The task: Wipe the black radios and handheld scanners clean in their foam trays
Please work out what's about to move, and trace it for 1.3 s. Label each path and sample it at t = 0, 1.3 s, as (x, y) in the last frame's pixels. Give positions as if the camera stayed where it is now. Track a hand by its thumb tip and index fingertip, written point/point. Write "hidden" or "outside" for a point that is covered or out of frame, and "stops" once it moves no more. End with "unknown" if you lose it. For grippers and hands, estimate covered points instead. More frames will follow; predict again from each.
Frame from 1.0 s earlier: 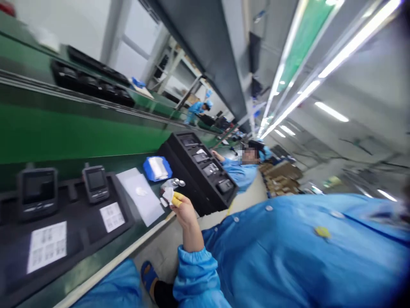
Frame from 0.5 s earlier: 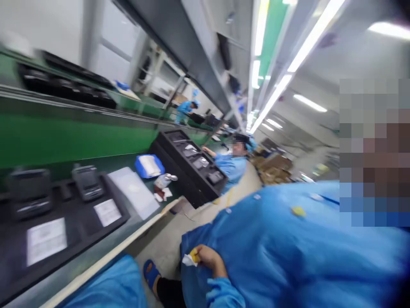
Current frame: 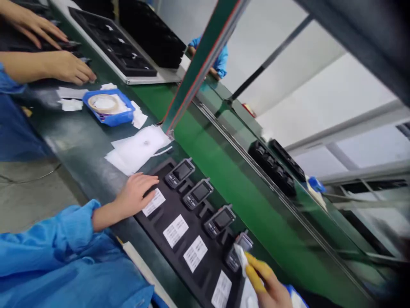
white cleaning wipe: (242, 258) (187, 162)
left hand: (156, 191)/(159, 183) (166, 200)/(167, 193)
right hand: (242, 270)/(241, 261) (194, 172)/(189, 166)

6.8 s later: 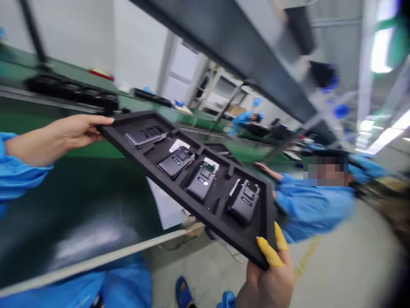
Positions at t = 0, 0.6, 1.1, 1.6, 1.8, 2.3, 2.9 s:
black foam tray of radios: (192, 180) (31, 236) (29, 225) stops
black radio: (202, 181) (202, 181) (202, 181) (202, 181) (202, 181) (97, 218) (92, 214)
black radio: (244, 201) (244, 201) (244, 201) (120, 209) (121, 207) stops
right hand: (259, 236)/(272, 222) (133, 222)/(146, 203) (117, 217)/(132, 207) (109, 217)/(123, 205) (108, 216)/(124, 202) (100, 219)/(126, 201) (97, 217)/(125, 197)

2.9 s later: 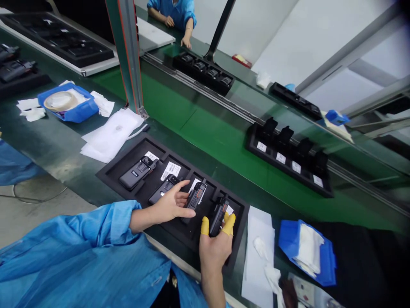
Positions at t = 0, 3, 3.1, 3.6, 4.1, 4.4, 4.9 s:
black radio: (195, 198) (189, 202) (198, 196) (193, 188) (205, 180) (203, 186) (203, 186)
black radio: (218, 215) (226, 222) (229, 229) (238, 223) (228, 204) (228, 209) (223, 209)
left hand: (195, 216)/(190, 182) (184, 181)/(205, 203) (187, 212)/(201, 188) (201, 201)/(202, 171) (216, 191)/(219, 169) (180, 172)/(179, 155) (149, 180)/(144, 157)
right hand: (207, 218)/(234, 215) (222, 233)/(234, 220) (224, 239)/(247, 230) (240, 229)/(253, 220) (234, 204)/(242, 197) (222, 210)/(232, 200) (155, 205)/(174, 199)

